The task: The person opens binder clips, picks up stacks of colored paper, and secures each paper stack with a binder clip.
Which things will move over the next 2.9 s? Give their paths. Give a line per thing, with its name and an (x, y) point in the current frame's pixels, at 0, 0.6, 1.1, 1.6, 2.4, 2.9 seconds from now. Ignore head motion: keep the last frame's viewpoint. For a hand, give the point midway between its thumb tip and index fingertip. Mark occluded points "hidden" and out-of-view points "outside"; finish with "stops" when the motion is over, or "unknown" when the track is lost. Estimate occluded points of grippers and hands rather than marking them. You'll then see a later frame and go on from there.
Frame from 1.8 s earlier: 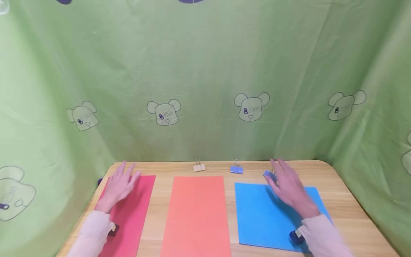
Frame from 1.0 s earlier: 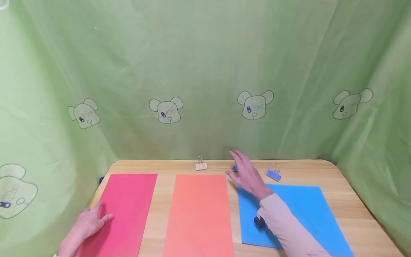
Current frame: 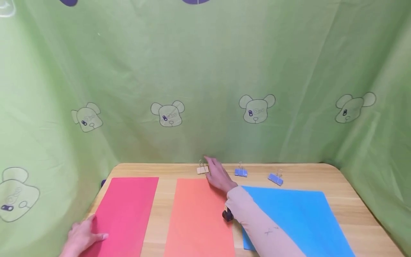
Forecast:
red paper stack: (124, 216) (124, 214) (121, 214) (125, 197) (180, 174) (195, 180)
beige binder clip: (202, 170) (201, 172) (204, 169) (221, 167) (271, 173) (278, 176)
left hand: (113, 224) (112, 223) (107, 221) (107, 203) (160, 171) (178, 171)
right hand: (216, 164) (212, 165) (214, 165) (233, 162) (289, 163) (295, 166)

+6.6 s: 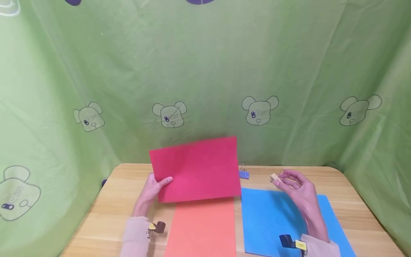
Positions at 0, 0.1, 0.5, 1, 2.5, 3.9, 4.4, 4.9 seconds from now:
red paper stack: (198, 170) (198, 170) (201, 171) (204, 175) (211, 177) stops
beige binder clip: hidden (274, 178) (275, 174) (277, 172) (267, 172) (257, 173) stops
left hand: (182, 176) (183, 176) (185, 176) (188, 177) (194, 179) stops

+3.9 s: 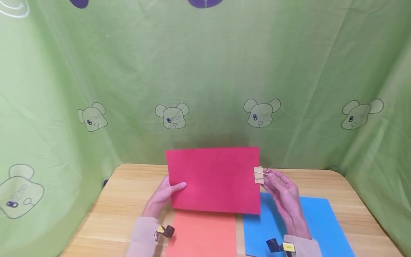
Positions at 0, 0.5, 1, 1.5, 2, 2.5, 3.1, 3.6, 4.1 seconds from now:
red paper stack: (215, 180) (215, 180) (214, 179) (214, 178) (217, 183) (217, 191) (213, 207) (207, 213) (184, 212)
beige binder clip: (259, 175) (256, 175) (256, 175) (255, 175) (257, 175) (256, 176) (244, 181) (237, 184) (203, 171)
left hand: (196, 181) (197, 181) (196, 181) (196, 181) (195, 182) (190, 180) (202, 194) (206, 193) (180, 189)
right hand: (278, 172) (276, 172) (275, 173) (274, 173) (276, 170) (274, 170) (260, 172) (252, 173) (250, 169)

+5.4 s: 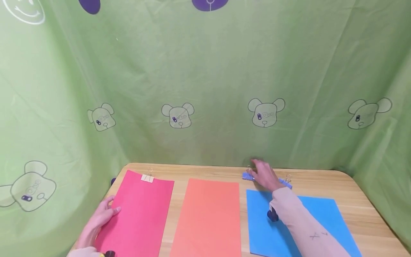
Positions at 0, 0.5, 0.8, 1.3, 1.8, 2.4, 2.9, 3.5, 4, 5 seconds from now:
blue binder clip: (248, 176) (246, 175) (247, 175) (248, 171) (259, 171) (274, 191) (278, 193) (283, 196) stops
left hand: (132, 203) (133, 200) (135, 198) (162, 189) (191, 189) (207, 196) stops
right hand: (259, 165) (257, 167) (257, 167) (258, 165) (272, 163) (280, 178) (285, 179) (291, 182) stops

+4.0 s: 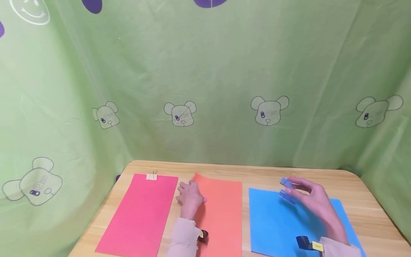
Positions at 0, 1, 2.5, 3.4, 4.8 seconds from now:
orange paper stack: (215, 216) (215, 216) (203, 167) (213, 162) (211, 185)
left hand: (209, 192) (208, 192) (191, 164) (206, 151) (213, 175)

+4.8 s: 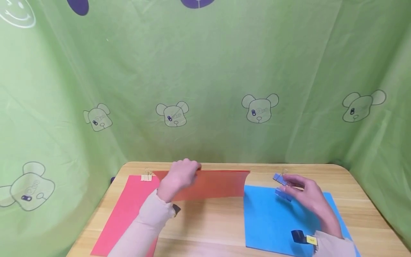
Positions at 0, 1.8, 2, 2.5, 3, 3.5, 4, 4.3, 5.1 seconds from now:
orange paper stack: (204, 183) (201, 183) (201, 174) (204, 176) (203, 175) (202, 172) (205, 178) (206, 178) (212, 182)
blue binder clip: (283, 196) (282, 193) (281, 192) (281, 191) (282, 187) (277, 177) (277, 176) (276, 176) (275, 173)
left hand: (207, 174) (185, 174) (181, 171) (187, 175) (187, 178) (182, 174) (187, 177) (188, 177) (191, 180)
right hand: (290, 180) (293, 185) (292, 185) (292, 184) (293, 185) (291, 175) (294, 171) stops

